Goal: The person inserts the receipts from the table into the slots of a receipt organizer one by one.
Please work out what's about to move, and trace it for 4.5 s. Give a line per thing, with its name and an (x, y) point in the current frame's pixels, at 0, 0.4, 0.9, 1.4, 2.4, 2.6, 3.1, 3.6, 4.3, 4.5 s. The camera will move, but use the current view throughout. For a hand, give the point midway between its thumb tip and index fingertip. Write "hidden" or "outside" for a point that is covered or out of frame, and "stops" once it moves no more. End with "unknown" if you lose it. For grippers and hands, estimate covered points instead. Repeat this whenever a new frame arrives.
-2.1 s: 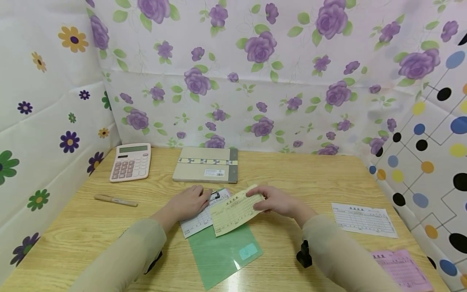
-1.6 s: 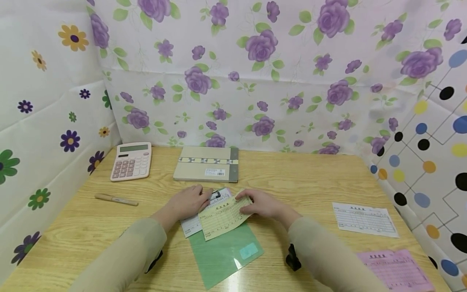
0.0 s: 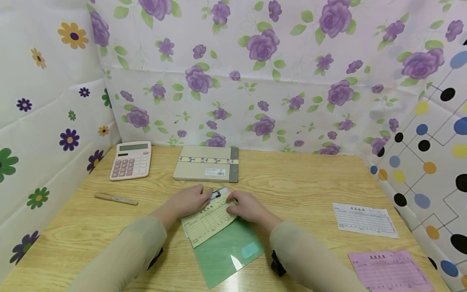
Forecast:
right hand: (224, 203) (222, 204) (219, 201) (219, 199) (283, 197) (297, 197) (332, 203) (361, 212) (368, 217) (368, 218)

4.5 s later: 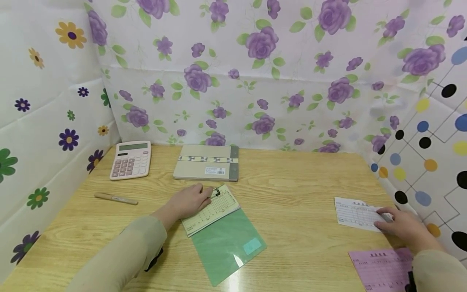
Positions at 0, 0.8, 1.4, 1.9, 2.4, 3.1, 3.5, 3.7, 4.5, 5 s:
white receipt: (364, 215) (355, 214) (356, 213) (355, 212) (346, 202) (315, 185) (287, 185) (274, 189) (239, 211) (228, 217)
right hand: (368, 216) (366, 215) (366, 214) (363, 213) (353, 203) (326, 182) (298, 180) (285, 181) (251, 196) (239, 201)

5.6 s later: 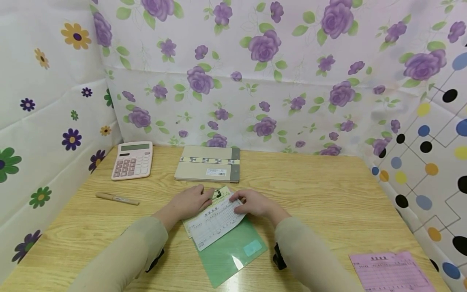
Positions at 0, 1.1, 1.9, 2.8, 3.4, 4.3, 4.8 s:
white receipt: (217, 223) (211, 218) (208, 213) (212, 212) stops
right hand: (229, 203) (222, 202) (221, 196) (252, 198) (280, 201) (318, 216) (341, 231)

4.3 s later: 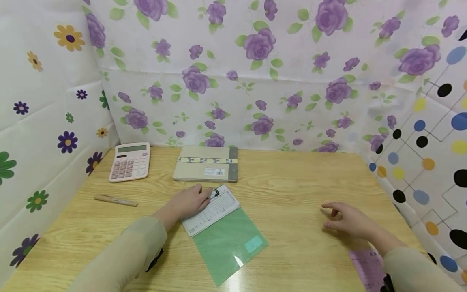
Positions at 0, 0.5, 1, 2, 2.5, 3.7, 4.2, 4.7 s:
pink receipt: (371, 269) (371, 269) (384, 265) (363, 241) (367, 243) (358, 234) (358, 230) (354, 222)
right hand: (316, 213) (339, 228) (340, 230) (335, 214) (370, 232) (364, 225) (366, 219) (362, 212)

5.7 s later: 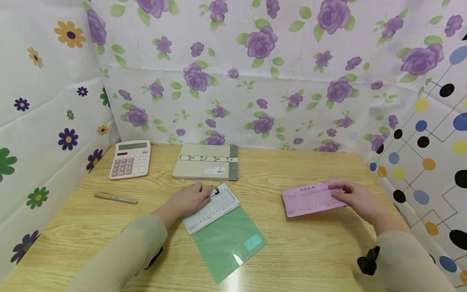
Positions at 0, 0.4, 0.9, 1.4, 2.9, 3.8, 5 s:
pink receipt: (314, 198) (290, 197) (259, 201) (238, 210) (209, 217) (207, 211) (211, 210)
green clipboard receipt organizer: (224, 232) (224, 232) (224, 232) (223, 241) (225, 234) stops
right hand: (324, 188) (299, 185) (268, 186) (247, 193) (221, 201) (219, 195) (223, 196)

